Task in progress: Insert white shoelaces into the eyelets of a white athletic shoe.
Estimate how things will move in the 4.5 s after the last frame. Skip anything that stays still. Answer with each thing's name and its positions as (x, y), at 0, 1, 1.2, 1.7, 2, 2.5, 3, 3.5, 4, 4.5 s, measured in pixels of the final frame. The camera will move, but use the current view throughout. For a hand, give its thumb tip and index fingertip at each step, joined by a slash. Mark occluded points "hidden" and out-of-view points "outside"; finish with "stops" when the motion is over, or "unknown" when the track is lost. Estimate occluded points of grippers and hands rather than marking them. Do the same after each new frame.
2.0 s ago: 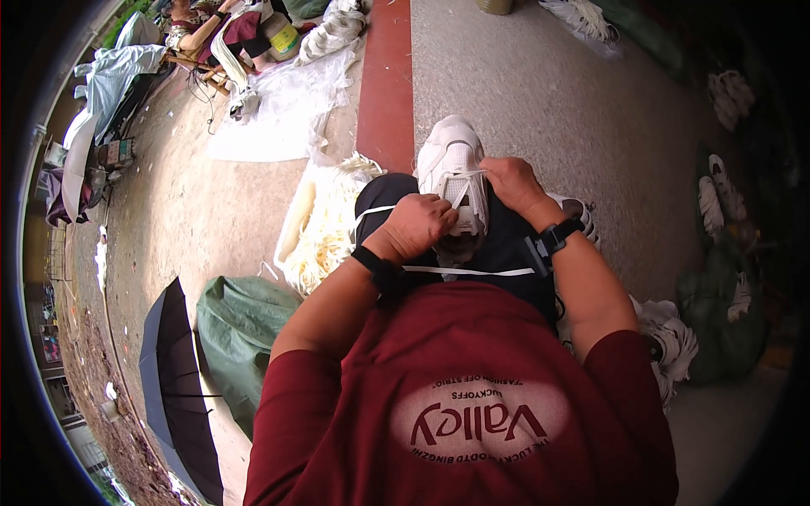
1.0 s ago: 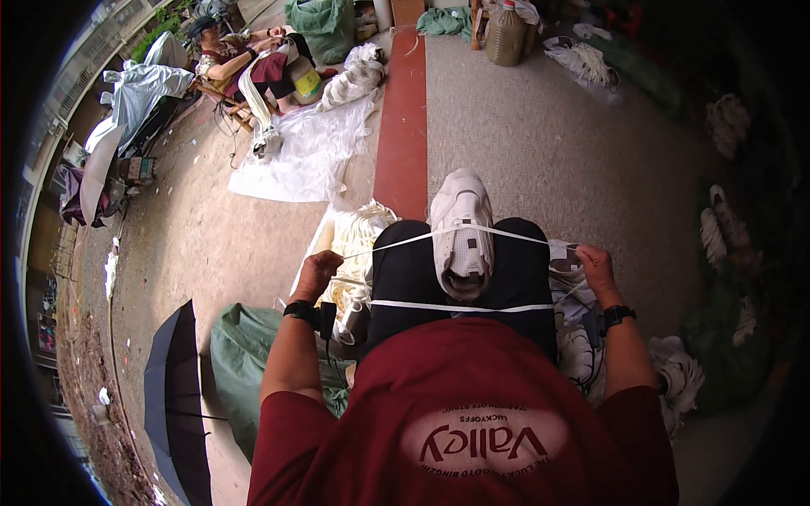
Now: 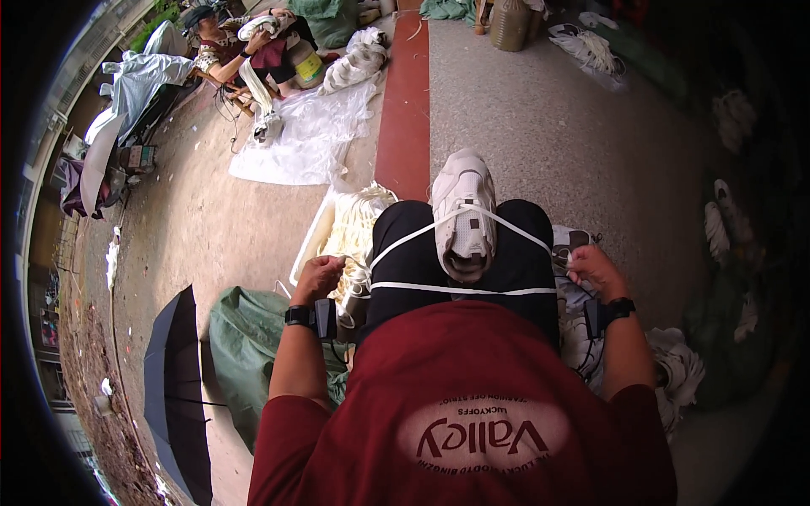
white athletic shoe: (464, 213) (465, 215) (465, 213) (463, 211) (470, 212) (469, 195) (467, 195) (471, 201) (464, 211) (464, 201)
white shoelace: (466, 207) (466, 208) (467, 207) (464, 203) (472, 205) (468, 194) (466, 196) (466, 207) (461, 201) (478, 196)
left hand: (341, 261)/(340, 271) (442, 213)/(439, 220) (443, 212)/(440, 219) (446, 205)/(443, 213) (452, 204)/(451, 211) (459, 201)/(448, 204) (466, 226)/(461, 215) (457, 215)/(457, 211) (449, 212)/(447, 208) (478, 217)/(473, 215)
right hand: (570, 266)/(574, 269) (491, 208)/(495, 210) (491, 208)/(494, 210) (483, 208)/(487, 208) (489, 221)/(490, 209) (470, 213)/(467, 210) (469, 212)/(468, 209) (469, 223)/(470, 212) (480, 197)/(481, 200) (511, 191)/(507, 195)

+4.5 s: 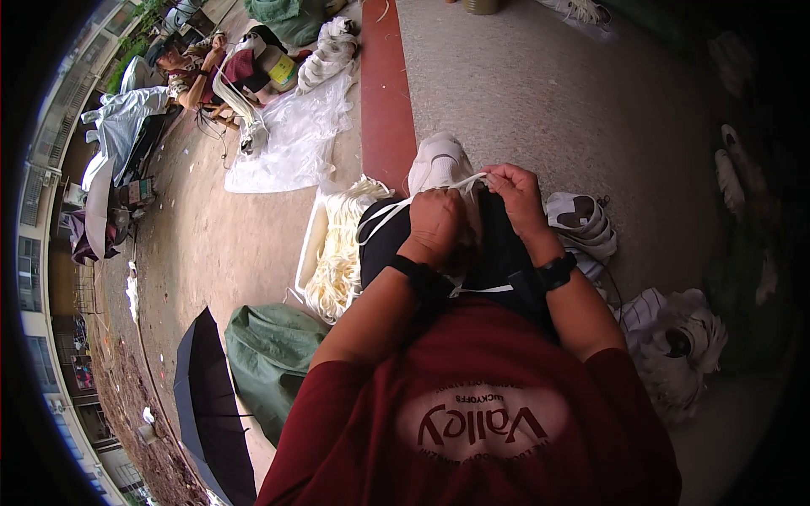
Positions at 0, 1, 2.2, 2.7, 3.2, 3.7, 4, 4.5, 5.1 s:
white shoelace: (456, 185) (453, 200) (454, 202) (449, 202) (444, 206) (446, 203) (444, 201) (453, 197) (451, 200)
left hand: (461, 207)/(454, 205) (375, 225)/(375, 214) (432, 196)/(424, 200) (363, 211)/(362, 212) (388, 251)/(380, 252) (278, 263)/(281, 261) (232, 282)/(232, 280) (261, 308)/(258, 312) (429, 231)/(427, 236)
right hand: (490, 175)/(486, 181) (516, 191)/(518, 188) (480, 198)/(484, 208) (539, 191)/(543, 187) (533, 223)/(537, 220) (602, 211)/(602, 209) (661, 223)/(661, 227) (667, 262)/(668, 262) (487, 211)/(492, 214)

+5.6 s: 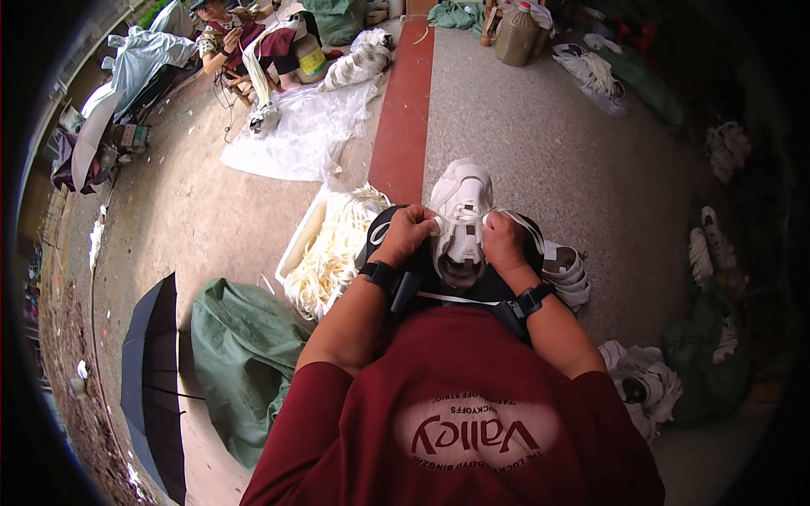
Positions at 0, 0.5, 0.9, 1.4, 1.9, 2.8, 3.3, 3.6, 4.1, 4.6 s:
left hand: (435, 222)/(435, 223) (441, 217)/(442, 220) (441, 218)/(440, 221) (442, 217)/(441, 220) (450, 222)/(444, 223) (451, 231)/(448, 218) (463, 248)/(470, 238) (460, 246)/(459, 245) (459, 246)/(455, 238) (453, 245)/(454, 238)
right hand: (487, 223)/(492, 225) (478, 234)/(486, 229) (484, 236)/(488, 233) (465, 233)/(461, 222) (468, 230)/(461, 219) (472, 241)/(474, 243) (485, 244)/(489, 244) (482, 235)/(484, 225) (479, 230)/(481, 229) (487, 236)/(485, 237)

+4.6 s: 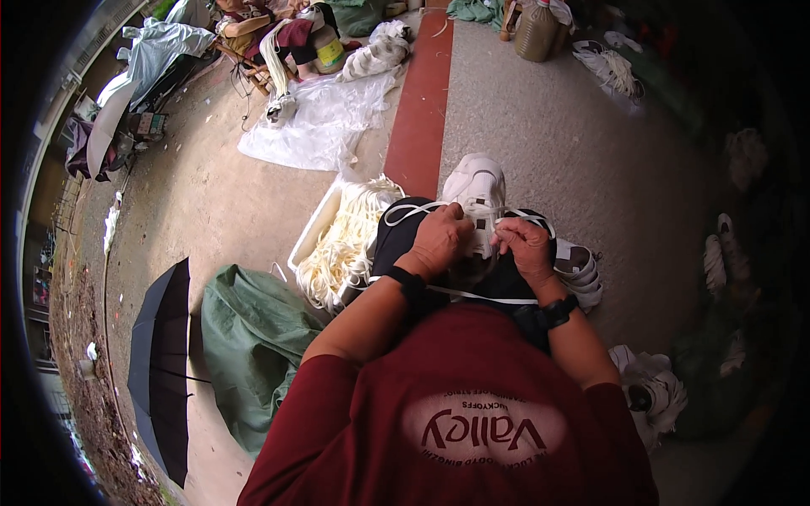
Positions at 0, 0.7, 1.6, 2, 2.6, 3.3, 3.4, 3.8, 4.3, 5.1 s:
white shoelace: (480, 211) (483, 211) (493, 218) (496, 218) (477, 213) (455, 211) (455, 208) (461, 206) (470, 207) (468, 211)
left hand: (464, 239)/(465, 232) (472, 224)/(468, 225) (479, 231)/(479, 226) (482, 229)/(478, 222) (475, 261)/(475, 263) (402, 199)/(406, 204) (400, 187)/(404, 191) (432, 173)/(436, 179) (455, 189)/(457, 192) (468, 247)/(470, 233)
right hand: (498, 232)/(496, 233) (508, 226)/(504, 223) (510, 227)/(505, 224) (510, 227)/(505, 224) (493, 229)/(491, 226) (491, 228)/(491, 232) (493, 227)/(493, 230) (494, 226)/(493, 227) (488, 218)/(488, 220) (492, 225)/(490, 223)

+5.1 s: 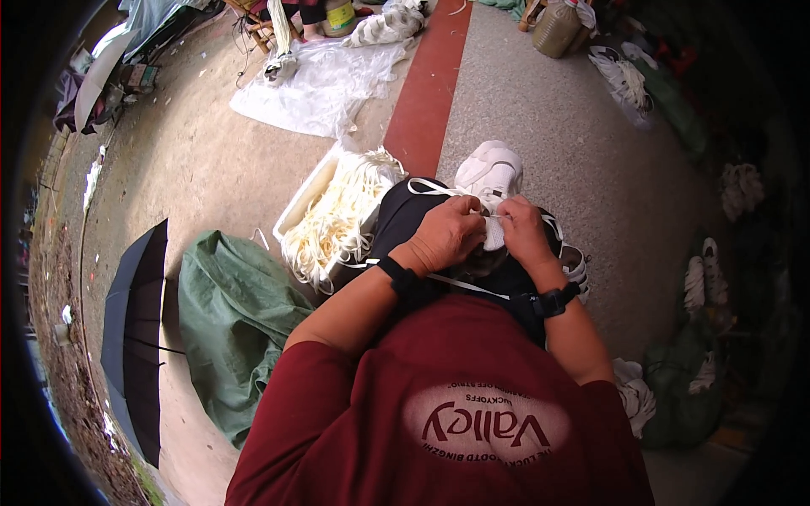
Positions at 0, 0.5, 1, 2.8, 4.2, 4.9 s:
left hand: (478, 238)/(483, 224) (462, 239)/(474, 219) (453, 240)/(479, 214) (460, 188)/(459, 196) (463, 187)/(462, 189) (461, 185)/(460, 187)
right hand: (503, 218)/(502, 215) (498, 216)/(497, 213) (498, 212)/(498, 210) (513, 203)/(508, 214) (515, 200)/(510, 203) (493, 249)/(500, 225)

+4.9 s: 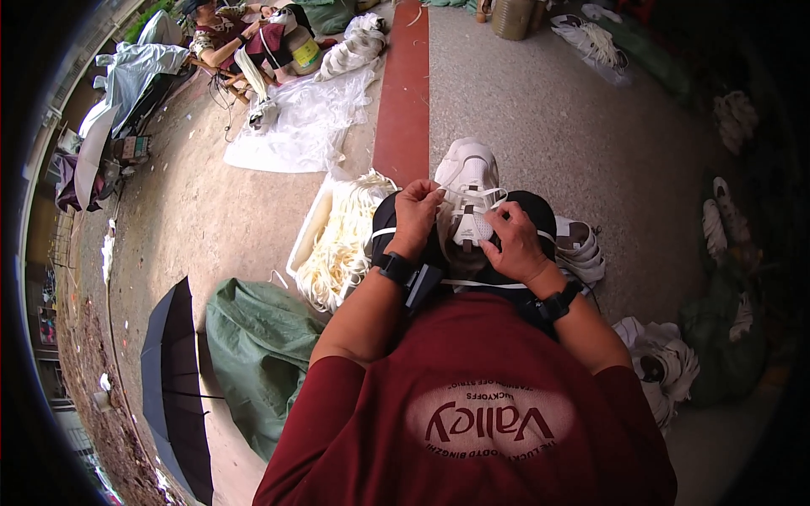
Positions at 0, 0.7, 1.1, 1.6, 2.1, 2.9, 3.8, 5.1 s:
left hand: (442, 190)/(441, 191) (470, 251)/(483, 240) (440, 207)/(438, 207) (455, 195)/(452, 205) (452, 196)/(446, 205) (445, 186)/(446, 187) (449, 192)/(453, 193) (445, 204)/(436, 209)
right hand: (485, 243)/(486, 218) (496, 234)/(496, 212) (503, 211)/(511, 204) (503, 188)/(502, 196) (501, 196)/(501, 206) (499, 203)/(498, 211) (503, 198)/(505, 206) (503, 202)/(506, 206)

